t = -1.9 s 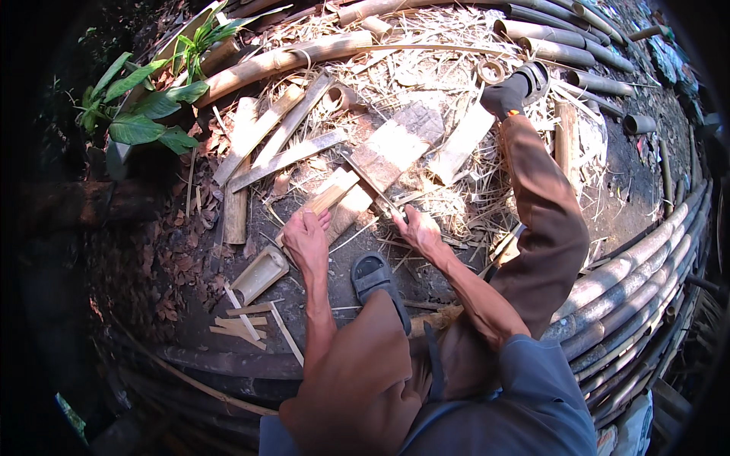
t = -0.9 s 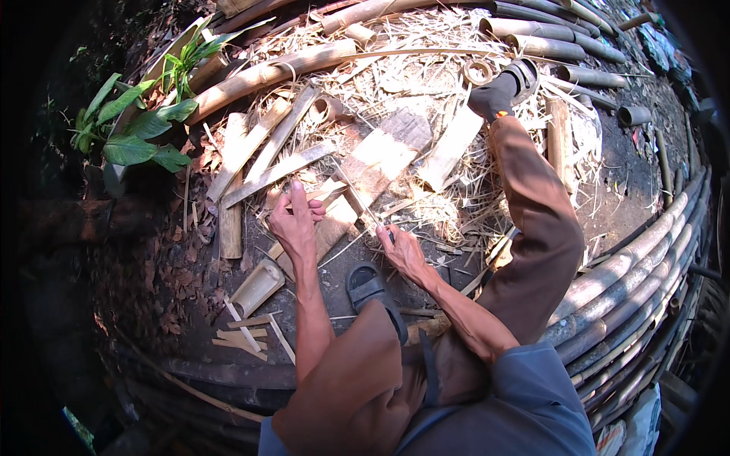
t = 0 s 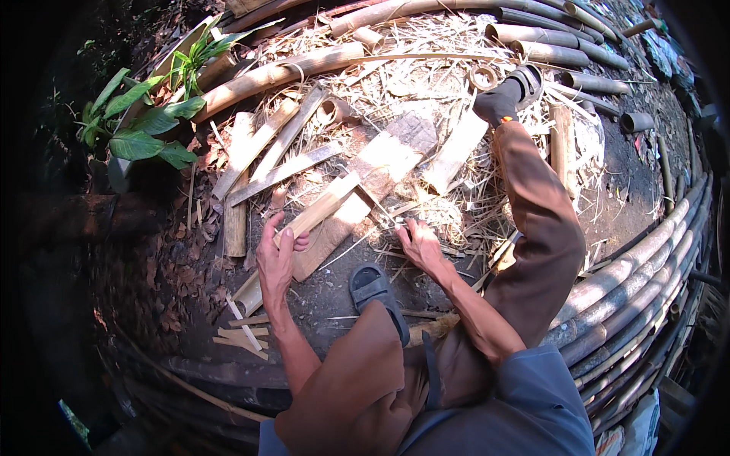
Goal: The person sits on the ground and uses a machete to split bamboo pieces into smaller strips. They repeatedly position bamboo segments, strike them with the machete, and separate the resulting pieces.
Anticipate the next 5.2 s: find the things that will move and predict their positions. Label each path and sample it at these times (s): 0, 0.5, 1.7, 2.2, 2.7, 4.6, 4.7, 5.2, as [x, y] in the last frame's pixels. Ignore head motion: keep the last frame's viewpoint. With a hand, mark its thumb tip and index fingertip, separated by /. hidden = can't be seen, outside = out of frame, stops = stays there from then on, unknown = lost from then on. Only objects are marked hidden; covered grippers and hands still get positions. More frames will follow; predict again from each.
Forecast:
machete: [378, 205] [371, 202] [376, 204] [392, 202] [347, 238] [352, 189] stops
thin bamboo strip: [319, 209] [336, 268] [242, 308] [284, 350] stops
flat bamboo slat: [306, 229] [306, 229] [306, 229] [305, 228] [305, 219] [354, 207] [352, 210] [356, 204]
left hand: [287, 229]/[293, 223] [339, 279]/[328, 280] [265, 319]/[270, 319] [280, 253]/[268, 256] [272, 238]/[282, 240] [364, 211]/[356, 205] [365, 212]/[357, 202] [365, 205]/[357, 194]
right hand: [389, 232]/[400, 221] [387, 245]/[383, 238] [404, 224]/[406, 205] [426, 240]/[427, 217] [372, 276]/[376, 256] [374, 221]/[361, 216] [374, 221]/[363, 235] [373, 218]/[365, 235]

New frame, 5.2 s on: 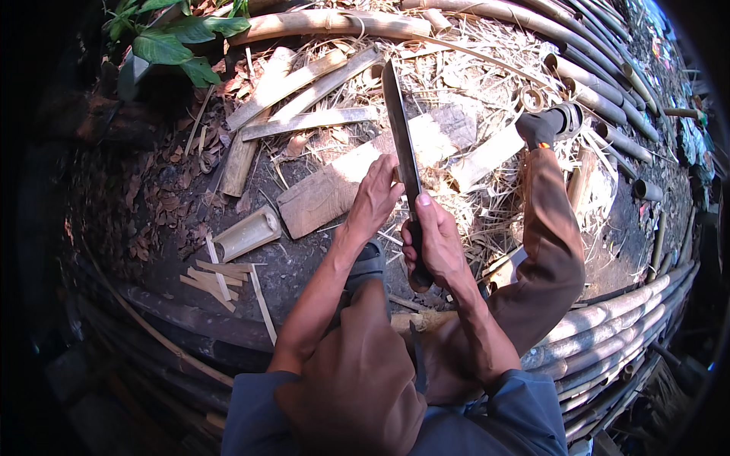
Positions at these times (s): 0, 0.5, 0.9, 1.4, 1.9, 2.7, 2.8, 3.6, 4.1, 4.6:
machete: [405, 156] [403, 143] [386, 133] [399, 116] [377, 130] [380, 113] [389, 157] [341, 165] [370, 175] [383, 181]
flat bamboo slat: [396, 174] [402, 172] [392, 172] [389, 155] [384, 166] [396, 176] [384, 177] [370, 186] [380, 189] [400, 184]
split bamboo strip: hidden hidden hidden hidden hidden [422, 179] [407, 174] [365, 183] [370, 183] [410, 187]
left hand: [404, 178]/[399, 165] [408, 173]/[401, 162] [402, 176]/[394, 167] [360, 223]/[348, 201] [360, 221]/[357, 208] [339, 216]/[342, 215] [337, 204]/[344, 209] [360, 180]/[357, 190] [371, 173]/[368, 189] [396, 186]/[390, 198]
right hand: [422, 195]/[402, 209] [412, 203]/[410, 178] [408, 201]/[408, 175] [414, 192]/[410, 167] [397, 193]/[396, 169] [397, 195]/[409, 166] [394, 196]/[403, 175] [374, 222]/[382, 217] [382, 220]/[390, 212] [382, 221]/[385, 223]

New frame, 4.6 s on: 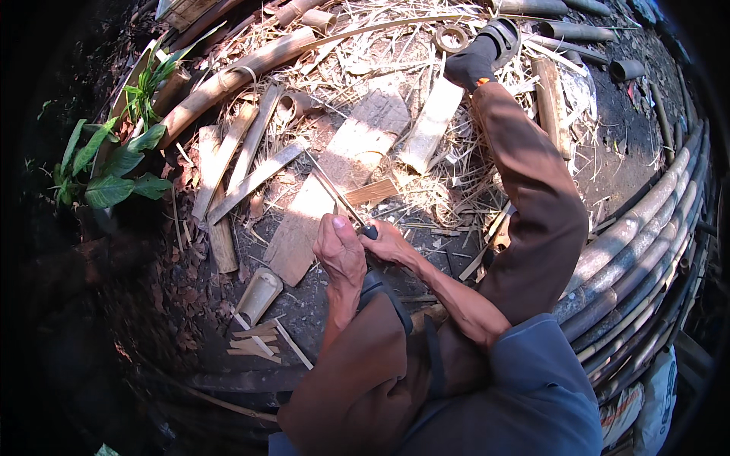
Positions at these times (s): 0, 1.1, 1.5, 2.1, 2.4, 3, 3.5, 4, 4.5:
machete: [343, 199] [313, 207] [324, 213] [382, 177] [433, 166] [423, 160] [394, 137] [362, 201] [360, 206]
flat bamboo slat: [336, 211] [329, 241] [330, 245] [292, 249] [300, 247] stops
split bamboo strip: [371, 193] [338, 200] [336, 198] [390, 170] [373, 165] [389, 232] [354, 215] [271, 166] [275, 195]
left hand: [332, 216]/[338, 226] [303, 215]/[313, 225] [294, 216]/[310, 224] [306, 212]/[293, 206] [356, 196]/[359, 182] [372, 256]/[372, 273] [357, 249]/[355, 244] [303, 178]/[287, 173] [285, 193]/[267, 188]
right hand: [358, 238]/[365, 236] [349, 244]/[355, 236] [365, 246]/[370, 238] [408, 237]/[414, 235] [426, 216]/[427, 223] [406, 179]/[404, 192] [387, 193]/[395, 200] [380, 242]/[396, 245] [377, 244]/[393, 247]

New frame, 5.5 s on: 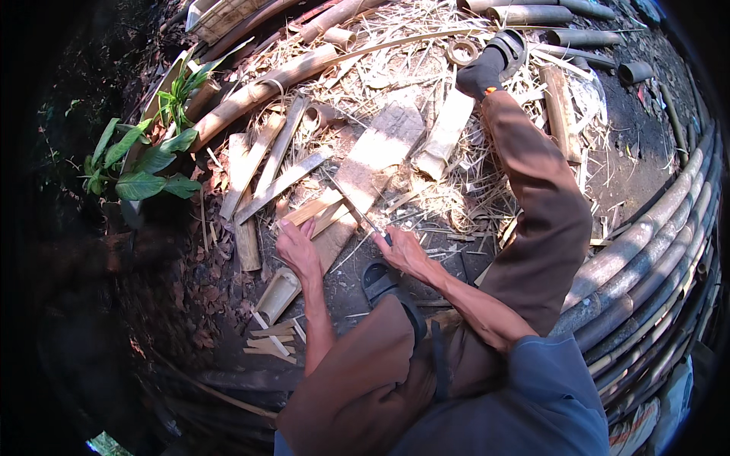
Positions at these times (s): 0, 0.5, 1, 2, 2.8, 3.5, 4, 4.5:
machete: [358, 210] [366, 206] [370, 215] [330, 222] [373, 202] [382, 193] [393, 189] [381, 209]
split bamboo strip: [310, 210] [308, 200] [320, 230] [323, 201] [324, 204] [291, 243] [274, 328] [267, 337]
left hand: [283, 218]/[299, 213] [318, 196]/[324, 195] [295, 233]/[322, 233] [286, 215]/[303, 215] [292, 216]/[300, 211] [293, 259]/[283, 253] [290, 322]/[285, 326] [297, 230]/[295, 234]
right hand: [375, 241]/[390, 245] [386, 236]/[400, 244] [387, 243]/[403, 247] [368, 240]/[387, 244] [392, 230]/[405, 242] [407, 218]/[418, 228] [412, 217]/[425, 226] [405, 232]/[418, 238]

